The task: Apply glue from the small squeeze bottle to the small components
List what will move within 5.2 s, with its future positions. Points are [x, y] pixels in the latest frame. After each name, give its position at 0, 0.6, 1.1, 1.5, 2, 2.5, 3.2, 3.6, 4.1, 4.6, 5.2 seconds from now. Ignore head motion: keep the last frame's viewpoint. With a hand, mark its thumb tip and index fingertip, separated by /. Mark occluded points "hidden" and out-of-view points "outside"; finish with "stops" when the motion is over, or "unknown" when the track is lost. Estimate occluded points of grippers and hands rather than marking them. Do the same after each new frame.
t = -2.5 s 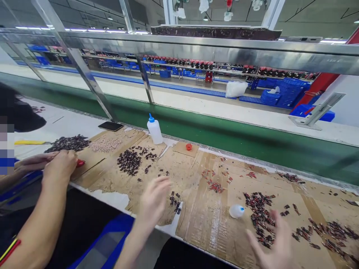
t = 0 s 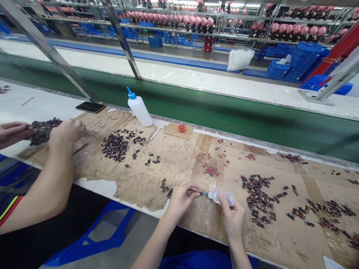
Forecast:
small squeeze bottle with blue tip: [222, 197] [221, 197] [235, 194] [229, 196] stops
small dark component: [200, 194] [200, 194] [200, 192] [199, 193] hidden hidden [202, 203] [203, 203] [204, 201] [221, 218] hidden
tiny red piece: hidden hidden hidden hidden hidden hidden [204, 201] [204, 202] [205, 200] [222, 217] hidden
left hand: [198, 194]/[200, 191] [197, 193]/[200, 191] [199, 194]/[201, 190] [203, 167]/[205, 169] [202, 207]/[210, 212] [203, 208]/[207, 202] [199, 203]/[204, 205] [201, 206]/[205, 207] [203, 205]/[205, 203] [216, 221]/[222, 216] [163, 179]/[165, 182]
right hand: [219, 194]/[217, 198] [217, 194]/[216, 199] [230, 198]/[241, 199] [227, 207]/[247, 208] [208, 208]/[202, 204] [209, 206]/[202, 206] [205, 204]/[202, 202] [205, 206]/[202, 203] [206, 205]/[202, 201] [225, 222]/[225, 215] [221, 200]/[230, 187]

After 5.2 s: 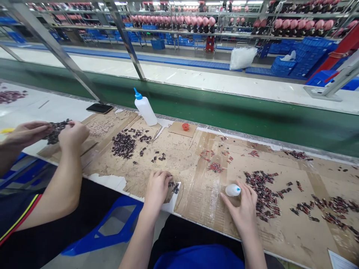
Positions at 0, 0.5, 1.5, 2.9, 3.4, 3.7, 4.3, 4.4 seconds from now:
small squeeze bottle with blue tip: [232, 191] [234, 191] [225, 197] [234, 192] [237, 195] stops
left hand: [169, 176]/[171, 178] [202, 192]/[205, 193] [201, 193]/[202, 190] [199, 179]/[202, 176] [201, 160]/[204, 163] [207, 197]/[214, 196] [201, 190]/[205, 191] [201, 191]/[205, 192]
right hand: [225, 194]/[234, 183] [228, 195]/[234, 189] [220, 193]/[218, 197] [228, 195]/[238, 191] [227, 213]/[243, 209] [206, 201]/[208, 194] [211, 193]/[207, 194] [210, 193]/[206, 194]

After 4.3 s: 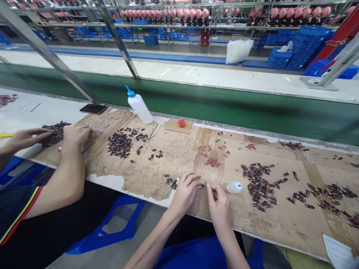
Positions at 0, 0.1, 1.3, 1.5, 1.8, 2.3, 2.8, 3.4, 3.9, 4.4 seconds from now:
small squeeze bottle with blue tip: [234, 187] [234, 187] [234, 187] [234, 187] [234, 187] [234, 187] [242, 190] [237, 190] [228, 190] [229, 190]
small dark component: [202, 186] [202, 185] [209, 194] [210, 196] [218, 198] hidden hidden hidden hidden hidden
tiny red piece: [206, 183] [205, 183] [211, 191] [211, 194] [220, 197] hidden hidden hidden hidden hidden
left hand: [199, 184]/[203, 185] [199, 185]/[203, 186] [208, 196]/[211, 194] [209, 197]/[210, 195] [216, 201]/[217, 197] [166, 178]/[177, 173] [176, 177]/[186, 177] [203, 189]/[209, 187] [202, 189]/[205, 187] [202, 189]/[205, 187]
right hand: [209, 186]/[205, 188] [207, 186]/[204, 188] [212, 196]/[208, 197] [213, 195]/[208, 197] [220, 200]/[215, 197] [247, 196]/[257, 183] [236, 194]/[242, 191] [233, 186]/[233, 191] [224, 186]/[222, 191] [225, 186]/[224, 190]

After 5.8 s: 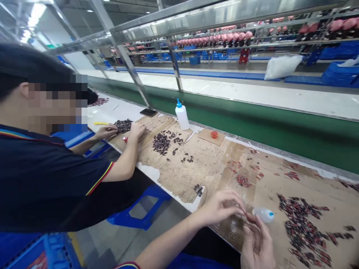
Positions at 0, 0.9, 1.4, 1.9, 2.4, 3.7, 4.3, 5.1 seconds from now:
small squeeze bottle with blue tip: [263, 215] [263, 215] [263, 215] [263, 215] [263, 215] [275, 230] [252, 212] [251, 209]
left hand: [247, 210]/[246, 215] [233, 213]/[234, 215] [236, 220]/[238, 221] [238, 222]/[239, 222] [240, 221]/[236, 219] [223, 205]/[230, 208] [220, 204]/[224, 203] [220, 204]/[224, 202]
right hand: [246, 228]/[250, 219] [246, 223]/[245, 219] [241, 222]/[239, 219] [240, 221]/[238, 218] [241, 224]/[238, 220] [271, 229]/[269, 223] [248, 207]/[246, 215] [249, 205]/[244, 211]

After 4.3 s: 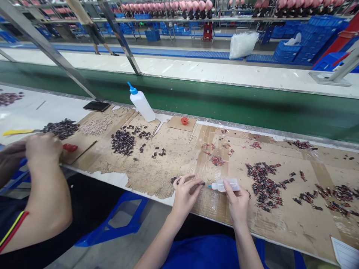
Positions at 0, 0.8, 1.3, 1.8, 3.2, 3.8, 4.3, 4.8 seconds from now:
small squeeze bottle with blue tip: [226, 185] [225, 183] [226, 185] [238, 187] stops
small dark component: [203, 184] [204, 184] [204, 184] [203, 183] [203, 186] [211, 194] [211, 198] [212, 198]
tiny red piece: hidden hidden hidden hidden [212, 185] [212, 190] [213, 196] [214, 196]
left hand: [199, 186]/[203, 183] [199, 186]/[203, 182] [200, 186]/[203, 183] [201, 156]/[205, 156] [203, 185]/[208, 187] [209, 193]/[212, 192] [209, 199]/[212, 193] [210, 200]/[213, 192]
right hand: [222, 182]/[223, 189] [224, 180]/[220, 185] [226, 181]/[224, 187] [230, 187]/[246, 184] [215, 187]/[212, 187] [213, 190]/[211, 188] [216, 197]/[213, 194] [218, 197]/[214, 195]

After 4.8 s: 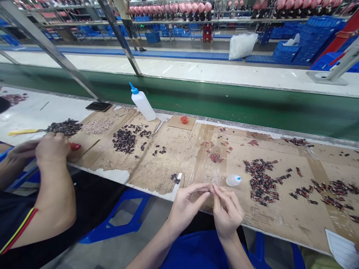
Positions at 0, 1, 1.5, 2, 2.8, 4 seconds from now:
small squeeze bottle with blue tip: [233, 180] [233, 180] [233, 180] [233, 180] [240, 187] [231, 182]
tiny red piece: [212, 189] [214, 188] [219, 192] hidden hidden hidden
left hand: [208, 194]/[211, 185] [210, 192]/[211, 187] [219, 196]/[216, 188] [174, 175]/[174, 175] [206, 183]/[212, 184] [204, 183]/[207, 182]
right hand: [216, 191]/[212, 188] [215, 192]/[213, 192] [221, 197]/[218, 196] [235, 186]/[246, 175] [238, 181]/[235, 183] [227, 177]/[226, 182]

